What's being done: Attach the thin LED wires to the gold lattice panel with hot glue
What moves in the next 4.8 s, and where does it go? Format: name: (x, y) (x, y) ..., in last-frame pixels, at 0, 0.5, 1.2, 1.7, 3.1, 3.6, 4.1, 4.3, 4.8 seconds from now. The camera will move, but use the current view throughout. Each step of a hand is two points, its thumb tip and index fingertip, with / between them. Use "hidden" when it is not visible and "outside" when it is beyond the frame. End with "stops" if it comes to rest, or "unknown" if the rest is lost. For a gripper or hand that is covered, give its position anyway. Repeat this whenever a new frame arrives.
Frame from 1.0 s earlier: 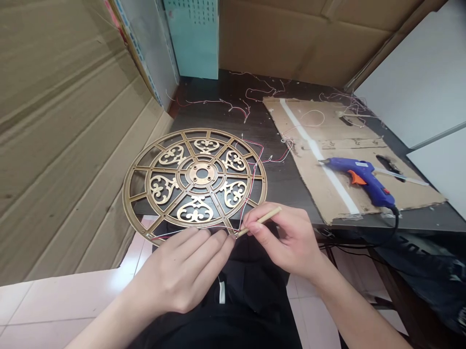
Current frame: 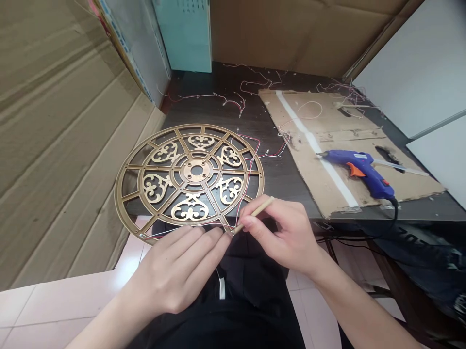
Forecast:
short wooden stick: (253, 215) (253, 216) (256, 215) (257, 216) (256, 215) (263, 212) (264, 230) stops
right hand: (241, 218)/(246, 227) (240, 219)/(246, 230) (244, 216)/(245, 228) (246, 217)/(244, 226) (247, 218)/(247, 226) (249, 214)/(251, 224) (248, 227)/(272, 241) (245, 228)/(271, 242) (245, 224)/(272, 241)

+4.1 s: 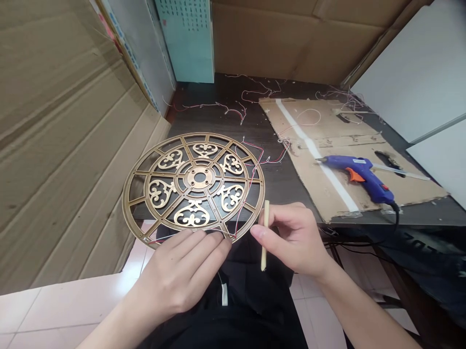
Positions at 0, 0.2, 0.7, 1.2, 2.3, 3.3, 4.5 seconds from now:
short wooden stick: (265, 235) (264, 235) (263, 235) (264, 234) (264, 235) (259, 221) (258, 219)
left hand: (219, 251)/(228, 245) (220, 250)/(230, 245) (221, 248)/(236, 241) (224, 250)/(236, 239) (218, 253)/(219, 261) (217, 245)/(228, 245) (211, 238)/(229, 239)
right hand: (250, 231)/(274, 246) (247, 233)/(272, 247) (247, 229)/(273, 245) (249, 230)/(273, 246) (248, 232)/(274, 246) (249, 224)/(249, 236) (249, 223)/(247, 234)

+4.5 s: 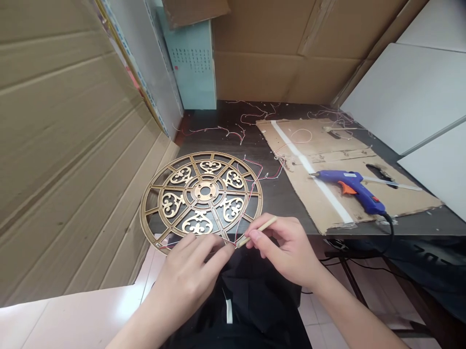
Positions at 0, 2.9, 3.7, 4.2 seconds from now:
short wooden stick: (257, 231) (266, 296) (254, 297) (246, 298)
left hand: (216, 249)/(232, 250) (239, 331)/(241, 327) (229, 315)/(235, 321) (224, 333)/(232, 338)
right hand: (249, 234)/(248, 244) (259, 302)/(250, 310) (242, 302)/(235, 307) (237, 302)/(236, 319)

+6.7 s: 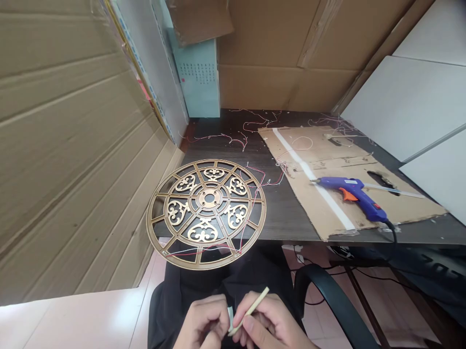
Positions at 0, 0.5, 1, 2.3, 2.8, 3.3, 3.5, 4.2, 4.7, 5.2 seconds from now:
short wooden stick: (249, 311) (290, 247) (271, 198) stops
right hand: (241, 320)/(233, 329) (277, 245)/(299, 268) (266, 212)/(277, 223) (252, 242)/(247, 243) (251, 262)/(253, 268) (235, 273)/(218, 259) (234, 269)/(219, 266) (233, 270)/(223, 278) (234, 268)/(225, 278) (227, 260)/(225, 271)

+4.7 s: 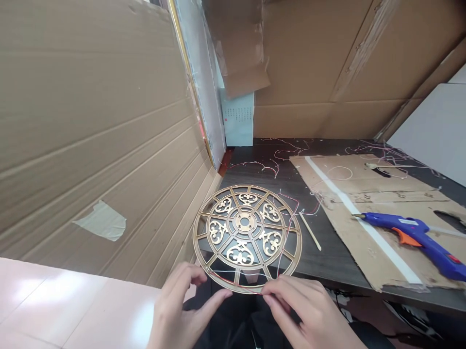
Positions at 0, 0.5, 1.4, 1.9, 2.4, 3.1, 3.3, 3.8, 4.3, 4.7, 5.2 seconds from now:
round gold lattice panel: (245, 223) (246, 218) (252, 224) (249, 222) (252, 218) (247, 211) stops
thin red and white LED wire string: (292, 222) (292, 222) (292, 222) (292, 222) (292, 222) (292, 222) (292, 222) (293, 218) (294, 218) (299, 221) (321, 224)
left hand: (221, 284)/(207, 282) (219, 278)/(208, 255) (230, 302)/(240, 286) (225, 300)/(233, 283) (290, 283)/(297, 271) (262, 268)/(280, 262) (257, 272)/(276, 266) (255, 274)/(273, 268) stops
right hand: (273, 290)/(264, 298) (265, 281)/(263, 292) (257, 295)/(256, 308) (272, 292)/(267, 294) (308, 244)/(300, 251) (298, 256)/(294, 261) (296, 261)/(290, 265) (281, 264)/(277, 265) (286, 267)/(281, 268) (295, 257)/(296, 259) (322, 241)/(324, 246)

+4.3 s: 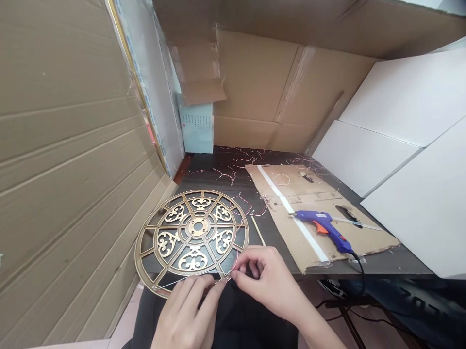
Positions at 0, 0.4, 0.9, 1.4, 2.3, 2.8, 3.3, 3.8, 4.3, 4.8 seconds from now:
thin red and white LED wire string: (245, 227) (249, 229) (265, 230) (273, 227) (260, 240) (257, 236) (255, 233) (253, 232) (256, 233) (257, 232)
left hand: (206, 293)/(224, 283) (204, 294)/(224, 284) (204, 293)/(224, 284) (202, 298)/(223, 285) (249, 245)/(258, 244) (255, 243)/(263, 244) (248, 227)/(257, 236) (257, 239)/(256, 242) (259, 240)/(265, 239) (255, 236)/(261, 240)
right hand: (237, 277)/(232, 280) (243, 266)/(244, 267) (262, 247)/(266, 251) (271, 228)/(274, 237) (257, 245)/(260, 253) (257, 240)/(255, 247) (260, 234)/(256, 241) (259, 232)/(254, 239) (256, 239)/(251, 243) (261, 235)/(254, 238)

